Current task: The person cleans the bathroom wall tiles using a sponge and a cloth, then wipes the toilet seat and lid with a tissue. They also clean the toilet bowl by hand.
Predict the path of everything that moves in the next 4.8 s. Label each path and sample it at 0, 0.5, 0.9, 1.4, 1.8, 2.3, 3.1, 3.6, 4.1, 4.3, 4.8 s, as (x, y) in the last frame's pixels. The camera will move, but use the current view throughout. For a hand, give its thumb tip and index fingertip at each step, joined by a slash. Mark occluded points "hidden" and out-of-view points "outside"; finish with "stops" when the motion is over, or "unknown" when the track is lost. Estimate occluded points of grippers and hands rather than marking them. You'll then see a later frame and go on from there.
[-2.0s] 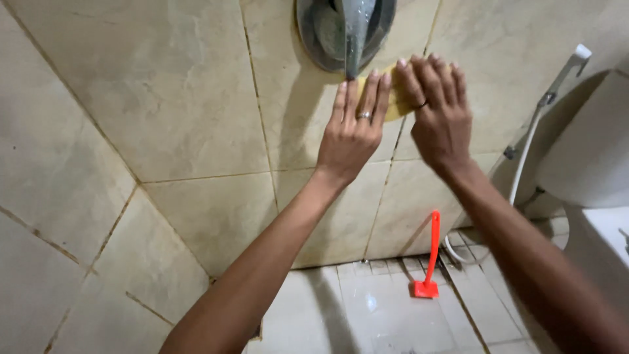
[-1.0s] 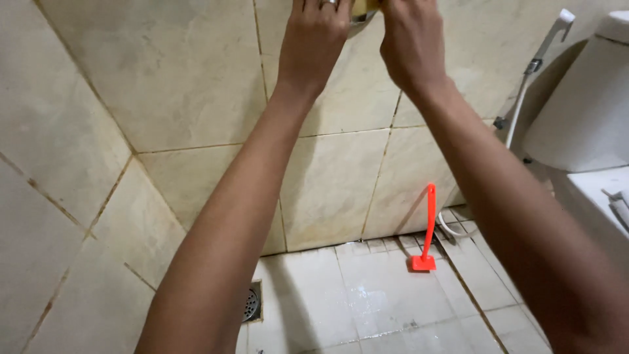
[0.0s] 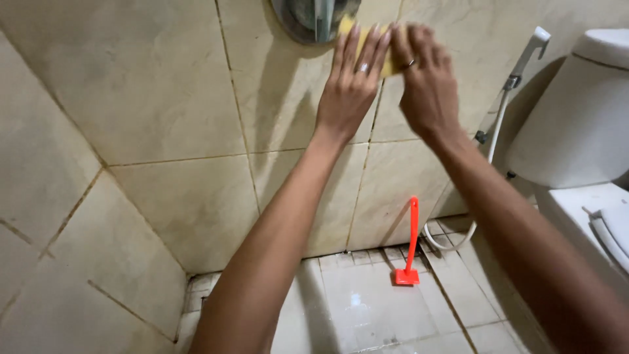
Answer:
yellow sponge: (383, 49) (397, 15) (372, 99) (366, 123) (366, 127) (383, 122) outside outside outside outside outside
left hand: (368, 70)/(386, 33) (383, 39)/(405, 0) (361, 124)/(373, 96) (355, 145)/(366, 115) (354, 144)/(365, 114) (366, 135)/(377, 105) outside outside outside outside outside
right hand: (418, 75)/(395, 31) (424, 34)/outside (395, 115)/(384, 88) (387, 142)/(376, 116) (378, 142)/(377, 117) (397, 134)/(396, 102) outside outside outside outside outside

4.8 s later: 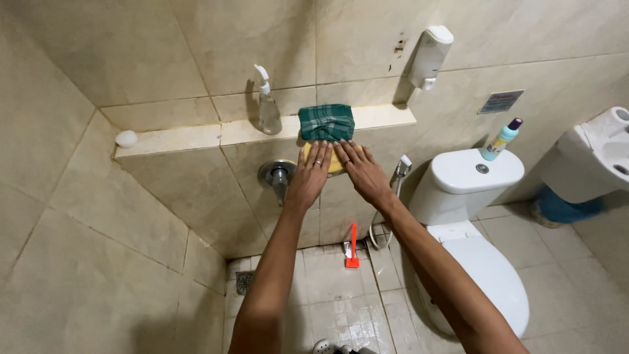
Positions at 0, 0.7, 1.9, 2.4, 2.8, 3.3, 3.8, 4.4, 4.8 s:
yellow sponge: (334, 157) (354, 155) (443, 159) (453, 170) (453, 184) (454, 187) (459, 171) (466, 170) (466, 170)
left hand: (332, 175)/(329, 145) (347, 169)/(349, 141) (448, 166)/(452, 144) (454, 172)/(459, 151) (456, 181)/(456, 162) (468, 190)/(461, 165) (451, 165)/(447, 144) (388, 147)/(386, 125) (340, 144)/(335, 122)
right hand: (355, 168)/(338, 142) (374, 166)/(358, 139) (479, 159)/(467, 137) (487, 166)/(475, 144) (482, 178)/(473, 157) (481, 185)/(475, 161) (460, 160)/(464, 138) (429, 134)/(432, 108) (382, 131)/(384, 103)

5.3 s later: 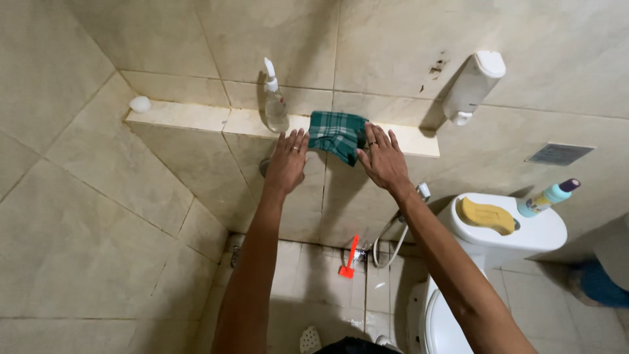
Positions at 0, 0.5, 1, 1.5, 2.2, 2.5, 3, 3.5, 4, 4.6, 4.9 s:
green plaid cloth: (337, 135) (337, 135) (341, 135) (344, 138) (343, 139) (339, 140) (339, 141) (341, 142) (353, 150) (389, 165) (400, 161)
left hand: (306, 158)/(306, 134) (322, 151)/(321, 127) (331, 148)/(331, 122) (333, 155)/(336, 130) (337, 148)/(335, 129) (336, 155)/(333, 120) (332, 168)/(333, 122) (340, 161)/(333, 124) (349, 171)/(345, 135) (373, 176)/(382, 154) (382, 174)/(391, 151)
right hand: (358, 151)/(369, 122) (346, 148)/(357, 125) (339, 144)/(353, 117) (339, 156)/(356, 124) (353, 161)/(350, 126) (341, 152)/(354, 117) (338, 160)/(350, 123) (345, 157)/(350, 126) (355, 163)/(361, 136) (403, 180)/(401, 155) (411, 179)/(411, 153)

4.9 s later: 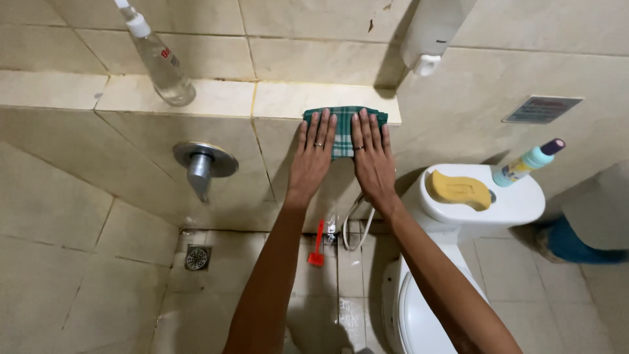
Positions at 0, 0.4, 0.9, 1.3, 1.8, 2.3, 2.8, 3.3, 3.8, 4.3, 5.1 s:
green plaid cloth: (343, 131) (347, 128) (348, 128) (345, 146) (341, 172) (340, 151) (342, 116) (333, 126) (316, 163) (311, 162) (284, 109)
left hand: (325, 149)/(331, 118) (324, 142)/(335, 113) (318, 134)/(336, 116) (318, 149)/(333, 137) (323, 174)/(332, 161) (315, 149)/(332, 136) (328, 119)/(328, 95) (309, 125)/(322, 113) (296, 162)/(305, 153) (293, 161)/(301, 150) (272, 108)/(267, 84)
right hand: (360, 152)/(356, 119) (364, 142)/(365, 112) (356, 141)/(364, 118) (354, 155)/(358, 139) (348, 181)/(354, 166) (351, 159)/(356, 143) (339, 131)/(360, 105) (340, 136)/(351, 123) (328, 170)/(327, 155) (320, 169)/(323, 153) (288, 118)/(299, 93)

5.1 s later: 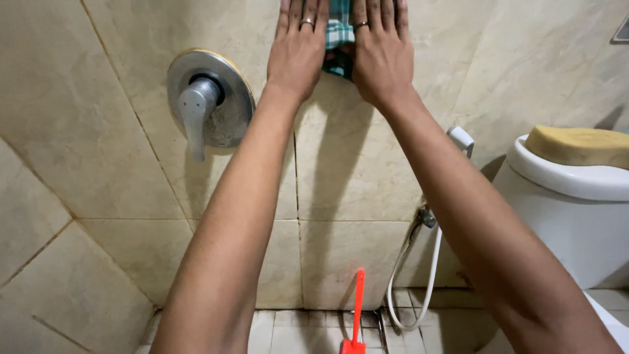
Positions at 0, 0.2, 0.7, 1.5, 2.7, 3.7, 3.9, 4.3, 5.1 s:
green plaid cloth: (339, 31) (340, 36) (333, 88) (323, 132) (326, 59) (363, 136) (375, 116) (393, 36) (405, 72)
left hand: (322, 47)/outside (307, 51)/(322, 13) (300, 102)/(315, 66) (299, 144)/(309, 109) (296, 70)/(307, 48) (334, 161)/(347, 118) (343, 137)/(360, 93) (363, 52)/outside (371, 81)/(386, 51)
right hand: (344, 44)/outside (342, 46)/(357, 13) (347, 104)/(349, 62) (343, 140)/(338, 106) (339, 57)/(342, 48) (381, 148)/(378, 112) (394, 128)/(392, 90) (402, 51)/outside (420, 76)/(423, 57)

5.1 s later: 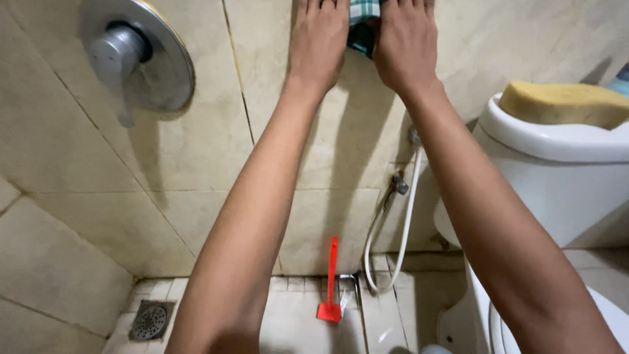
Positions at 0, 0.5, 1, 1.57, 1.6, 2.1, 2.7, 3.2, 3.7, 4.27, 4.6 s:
green plaid cloth: (364, 18) (375, 80) (379, 100) (399, 16) (400, 7) outside (381, 78) (381, 84) (387, 6) outside (355, 31)
left hand: (328, 31)/outside (347, 94)/(357, 59) (351, 115)/(366, 75) (360, 35)/outside (360, 27)/outside (352, 18)/outside (352, 85)/(364, 55) (346, 95)/(370, 55) (351, 15)/outside outside (326, 45)/outside
right hand: (380, 22)/outside (392, 94)/(397, 55) (395, 113)/(401, 73) (411, 35)/outside (410, 28)/outside (400, 6)/outside (397, 84)/(394, 54) (401, 96)/(406, 53) (404, 26)/outside outside (365, 41)/outside

